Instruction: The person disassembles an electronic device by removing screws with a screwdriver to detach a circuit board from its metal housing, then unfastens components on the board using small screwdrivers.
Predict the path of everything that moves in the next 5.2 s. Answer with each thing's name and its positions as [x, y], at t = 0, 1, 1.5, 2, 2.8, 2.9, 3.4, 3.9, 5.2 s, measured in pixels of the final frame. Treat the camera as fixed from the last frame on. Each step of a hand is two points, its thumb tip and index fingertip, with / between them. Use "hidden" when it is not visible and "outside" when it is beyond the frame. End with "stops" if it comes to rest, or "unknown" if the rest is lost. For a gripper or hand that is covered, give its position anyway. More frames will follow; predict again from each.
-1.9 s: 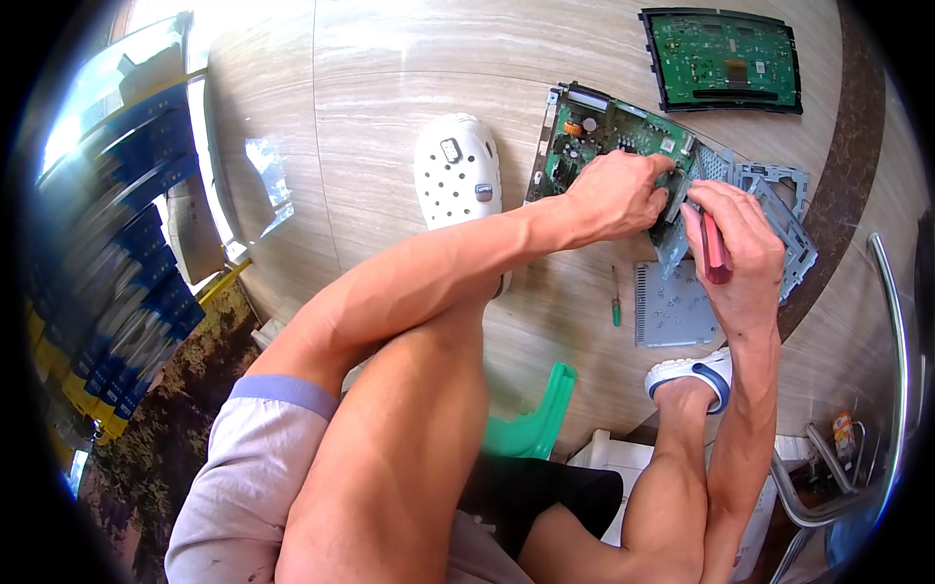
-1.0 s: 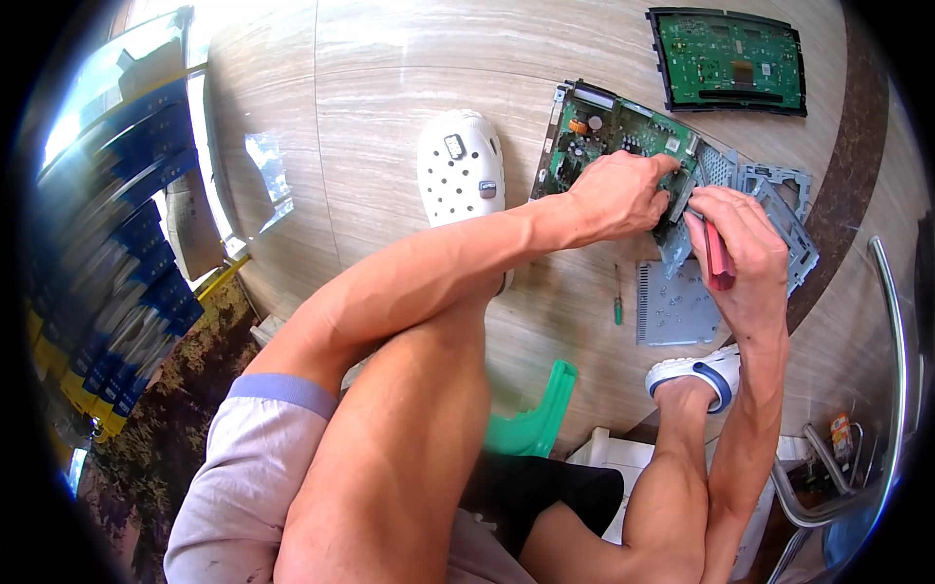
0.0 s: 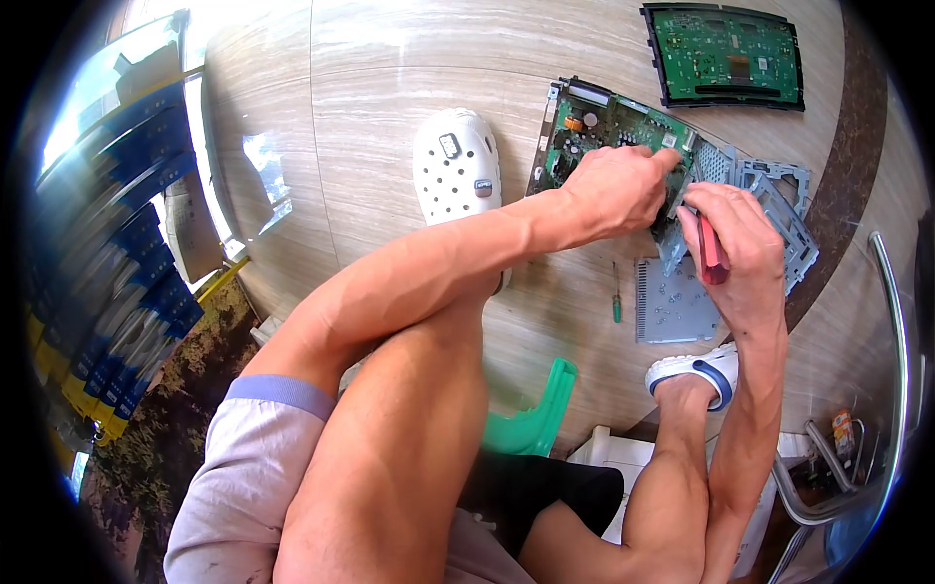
red-handled screwdriver: [704, 231] [721, 258] [706, 268] [705, 269] [699, 274] [699, 272] [701, 268] stops
left hand: [658, 189]/[669, 156] [634, 185]/[678, 155] [638, 182]/[681, 153] [638, 167]/[685, 143] [664, 123]/[698, 148] stops
right hand: [690, 220]/[696, 194] [698, 243]/[719, 219] [688, 256]/[704, 238] [689, 256]/[705, 238] [687, 257]/[699, 242] [685, 256]/[699, 241] [689, 253]/[700, 238] stops

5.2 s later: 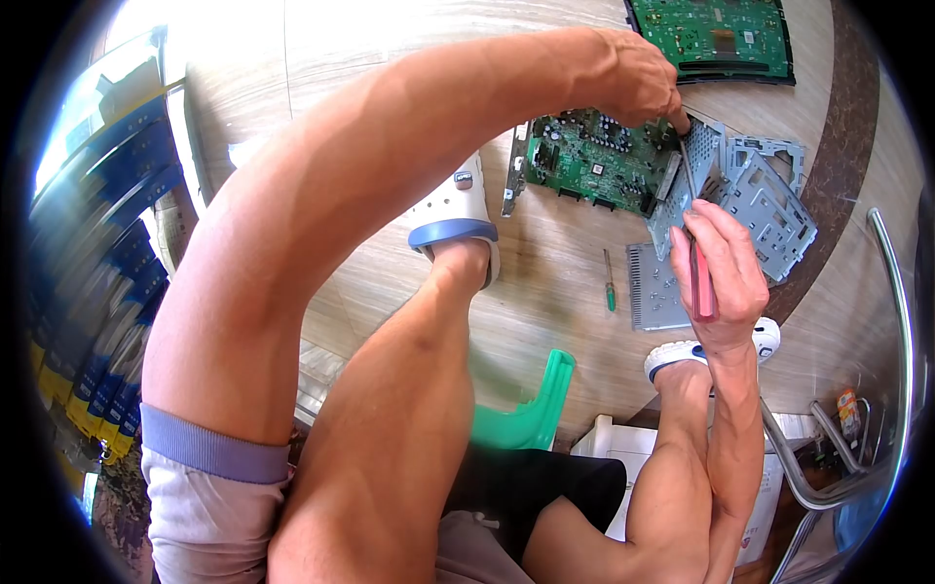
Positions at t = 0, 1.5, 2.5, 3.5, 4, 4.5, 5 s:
red-handled screwdriver: [697, 248] [695, 241] [696, 241] [697, 241] [697, 241] [733, 274] [785, 327]
left hand: [647, 104]/[686, 131] [648, 107]/[686, 133] [646, 102]/[686, 131] [647, 101]/[684, 131] [646, 101]/[685, 130] [647, 100]/[685, 128] [661, 138]/[661, 133]

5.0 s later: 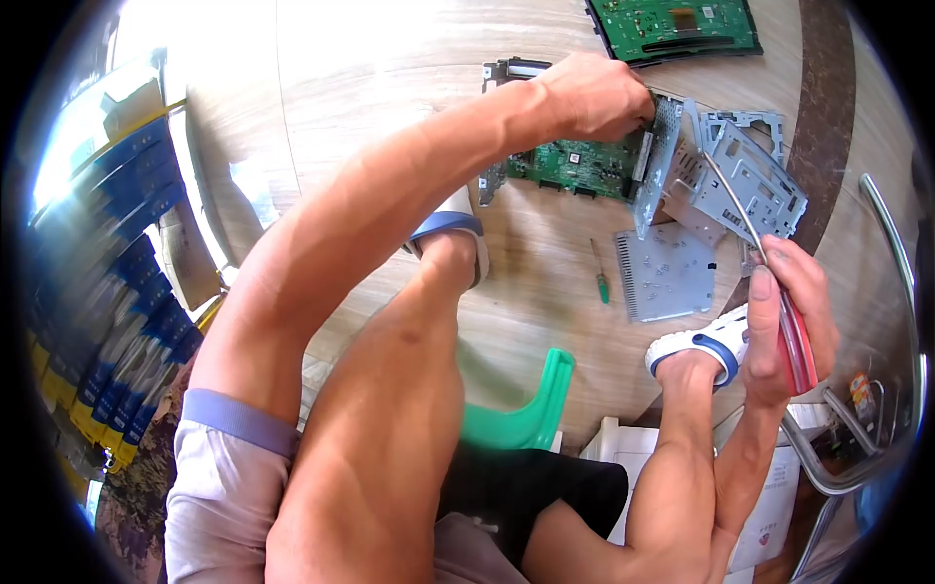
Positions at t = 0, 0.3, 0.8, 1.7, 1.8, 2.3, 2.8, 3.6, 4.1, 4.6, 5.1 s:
red-handled screwdriver: [773, 280] [777, 283] [771, 265] [766, 253] [766, 252] [760, 247] [753, 238] [748, 233] [750, 235] [757, 231] [766, 249]
left hand: [630, 119]/[632, 115] [641, 114]/[632, 108] [645, 114]/[628, 103] [644, 114]/[640, 107] [644, 115]/[642, 109] [643, 118]/[639, 108] [639, 116]/[642, 110] [636, 111]/[638, 105] [633, 97]/[644, 98] [609, 157]/[611, 137] [606, 145]/[623, 118]

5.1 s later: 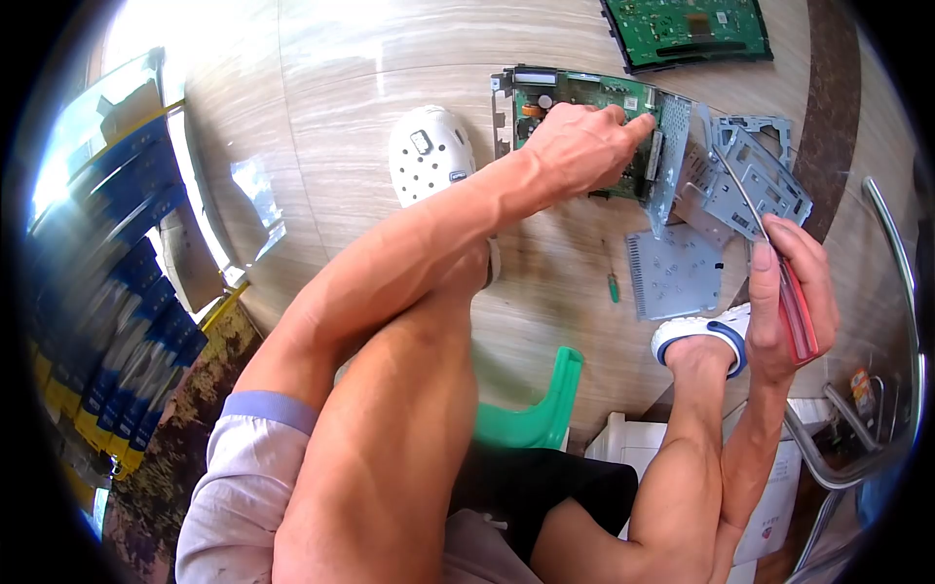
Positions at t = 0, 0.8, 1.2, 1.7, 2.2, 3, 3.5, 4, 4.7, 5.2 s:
red-handled screwdriver: [779, 260] [724, 215] [699, 191] [697, 179] [694, 173] [694, 174] [694, 172] [693, 173] [692, 174] [736, 210]
right hand: [761, 246]/[777, 223] [702, 201]/[717, 177] [679, 186]/[692, 163] [677, 174]/[689, 150] [674, 167]/[683, 144] [672, 169]/[683, 145] [673, 168]/[682, 145] [671, 168]/[683, 144] [669, 169]/[680, 145] [720, 206]/[724, 178]

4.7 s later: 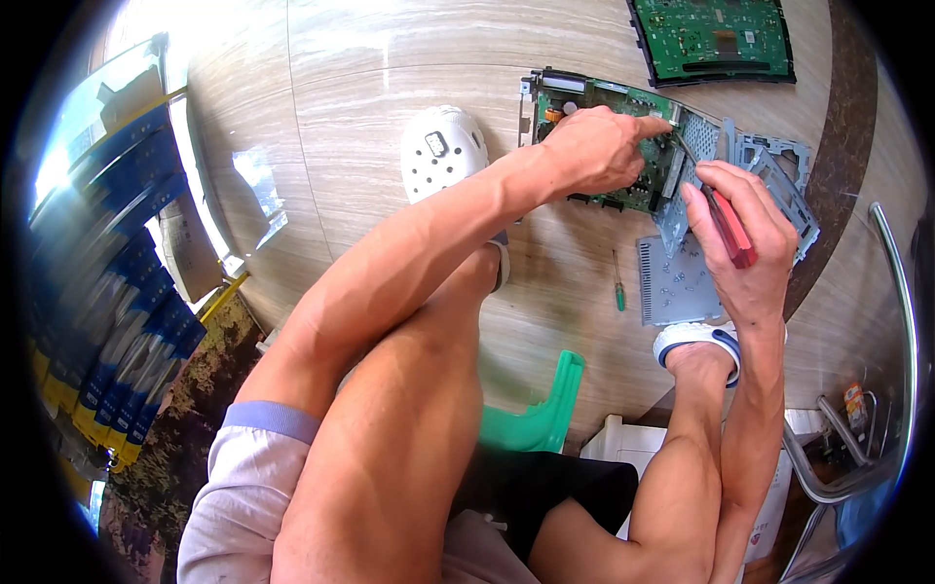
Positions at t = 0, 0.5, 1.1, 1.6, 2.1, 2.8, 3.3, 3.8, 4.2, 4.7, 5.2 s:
red-handled screwdriver: [714, 199] [757, 243] [585, 270] [541, 283] stops
small green-handled screwdriver: [619, 282] [619, 282] [619, 282] [619, 282] [607, 273] [593, 282] [731, 225] [693, 208] [679, 195] [678, 191] [673, 186]
left hand: [634, 154]/[664, 125] [631, 156]/[657, 125] [611, 176]/[628, 149] [606, 195]/[622, 173] [597, 208]/[616, 186] [606, 205]/[621, 180] [619, 189]/[625, 170] [625, 186]/[625, 176] [625, 193]/[628, 179] stops
right hand: [694, 194]/[708, 172] [743, 239]/[750, 213] [559, 286]/[582, 293] [597, 304]/[613, 297] [615, 307]/[621, 280] [613, 320]/[608, 308] [719, 250]/[739, 225] [685, 211]/[694, 191] [678, 202]/[683, 180] [679, 202]/[683, 176] [677, 197]/[677, 172]

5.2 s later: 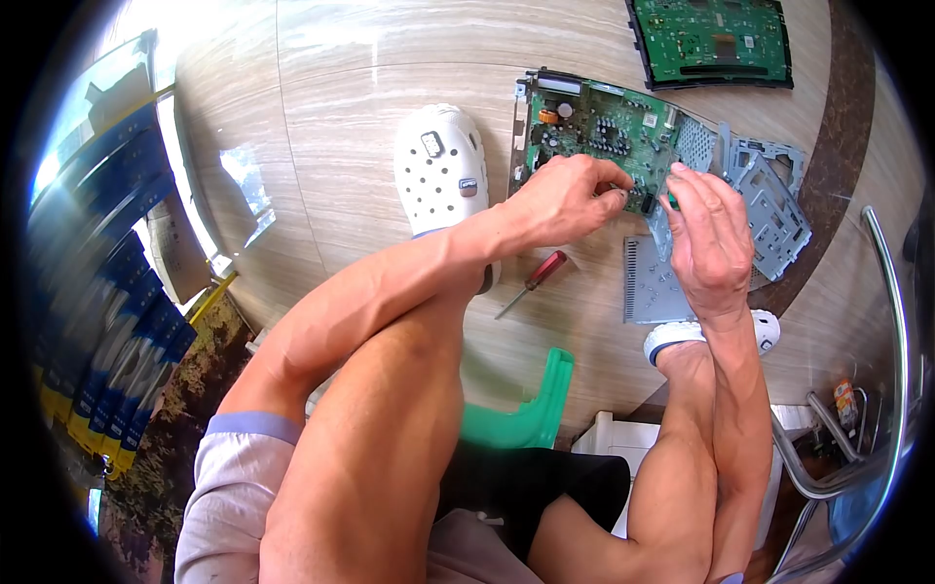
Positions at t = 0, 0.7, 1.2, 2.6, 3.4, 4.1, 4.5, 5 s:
small green-handled screwdriver: [672, 197] [670, 195] [669, 194] [687, 192] [693, 189] [705, 213] stops
left hand: [619, 200]/[622, 186] [618, 200]/[622, 186] [619, 201]/[622, 185] [621, 203]/[623, 186] [620, 203]/[624, 185] [665, 121]/[677, 149] [670, 126]/[684, 150] [665, 120]/[680, 157]
right hand: [672, 202]/[674, 178] [670, 197]/[671, 172] [671, 195]/[672, 172] [688, 198]/[689, 174] [695, 198]/[693, 171] [718, 265]/[729, 236] stops

